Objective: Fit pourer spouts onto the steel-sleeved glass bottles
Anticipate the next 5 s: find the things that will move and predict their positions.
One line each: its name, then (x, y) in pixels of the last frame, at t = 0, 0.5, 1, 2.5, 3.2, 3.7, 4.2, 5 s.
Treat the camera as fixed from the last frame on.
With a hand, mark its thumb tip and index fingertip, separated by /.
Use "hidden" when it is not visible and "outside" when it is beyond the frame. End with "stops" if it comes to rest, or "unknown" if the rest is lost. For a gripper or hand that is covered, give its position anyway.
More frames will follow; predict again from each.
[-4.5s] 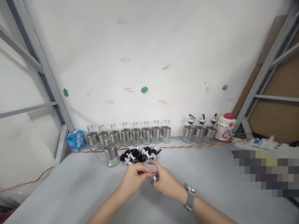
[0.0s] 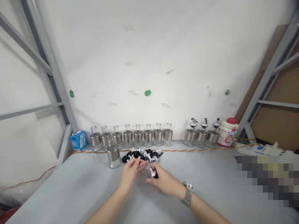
silver pourer spout with black stopper: (153, 173) (147, 175) (147, 173) (147, 173) (149, 167) (148, 167) (149, 164) (154, 163)
left hand: (142, 158)/(143, 161) (145, 161)/(145, 165) (145, 160)/(144, 165) (146, 159)/(145, 166) (154, 175)/(147, 155) (151, 172)/(148, 156) (149, 171)/(146, 152) (134, 171)/(132, 170)
right hand: (148, 180)/(150, 174) (144, 180)/(144, 179) (143, 176)/(145, 174) (144, 176)/(146, 171) (152, 163)/(148, 166) (152, 165)/(147, 168) (152, 163)/(148, 165) (155, 157)/(150, 161)

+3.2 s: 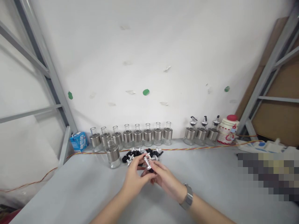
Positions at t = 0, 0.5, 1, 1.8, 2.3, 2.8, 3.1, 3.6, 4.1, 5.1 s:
silver pourer spout with black stopper: (149, 166) (148, 166) (149, 164) (154, 162) (153, 162) (152, 167) (150, 169) (150, 169) (152, 167) (150, 170)
small black spout flip cap: hidden hidden hidden hidden (139, 157) (141, 159) (141, 159) (145, 161) (146, 162) (147, 163)
left hand: (154, 174)/(147, 154) (151, 171)/(147, 156) (149, 170)/(146, 152) (135, 170)/(132, 170) (139, 157)/(139, 157) (140, 157)/(142, 159) (140, 157)/(141, 157) (142, 160)/(144, 161) (143, 163)/(145, 161) (141, 165)/(145, 161)
right hand: (152, 162)/(148, 165) (151, 164)/(146, 167) (152, 162)/(148, 165) (155, 156)/(150, 160) (154, 157)/(154, 161) (153, 158)/(150, 164) (152, 161)/(149, 164) (152, 160)/(151, 166) stops

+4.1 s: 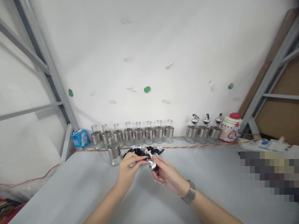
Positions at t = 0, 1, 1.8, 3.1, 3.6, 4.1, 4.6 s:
right hand: (154, 156)/(153, 162) (154, 158)/(151, 164) (154, 162)/(151, 163) stops

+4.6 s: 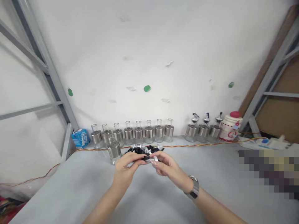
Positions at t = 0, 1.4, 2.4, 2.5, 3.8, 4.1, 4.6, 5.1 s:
silver pourer spout with black stopper: (155, 161) (153, 160) (153, 163) (153, 163) (152, 162) (150, 163) (150, 162) (148, 158)
small black spout flip cap: (147, 158) (145, 160) (146, 165) (146, 165) hidden hidden (147, 162) (144, 160)
left hand: (142, 160)/(144, 157) (143, 161)/(144, 157) (146, 167)/(148, 165) (146, 167)/(148, 165) (145, 164)/(149, 164) (147, 165)/(152, 164) (146, 165)/(151, 164) (143, 162)/(147, 158)
right hand: (154, 161)/(152, 158) (154, 162)/(150, 157) (153, 167)/(150, 160) (154, 167)/(150, 160) (152, 167)/(144, 157) (153, 165)/(146, 154) (153, 163)/(146, 153) (156, 157)/(155, 159)

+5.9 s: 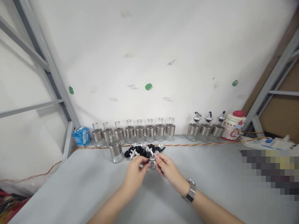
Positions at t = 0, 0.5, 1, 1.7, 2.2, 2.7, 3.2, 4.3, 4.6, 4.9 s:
small black spout flip cap: (149, 161) (150, 161) (151, 163) (152, 165) stops
left hand: (149, 163)/(150, 163) (151, 163)/(150, 160) (150, 166)/(153, 158) (152, 169)/(154, 162) (154, 168)/(155, 161) (155, 168)/(154, 161) stops

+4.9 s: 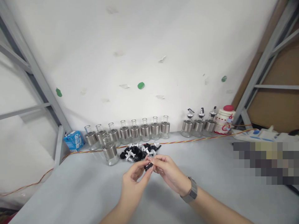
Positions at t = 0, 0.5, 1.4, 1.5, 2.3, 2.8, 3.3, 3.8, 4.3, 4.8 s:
small black spout flip cap: (149, 166) (148, 166) (148, 165) (148, 165) hidden hidden (147, 161) (145, 159) stops
left hand: (151, 170)/(150, 164) (151, 169)/(150, 166) (147, 166)/(147, 159) (146, 165)/(146, 158) (147, 164)/(148, 157) (147, 164)/(148, 157) (148, 164)/(145, 155) (145, 162)/(143, 153) stops

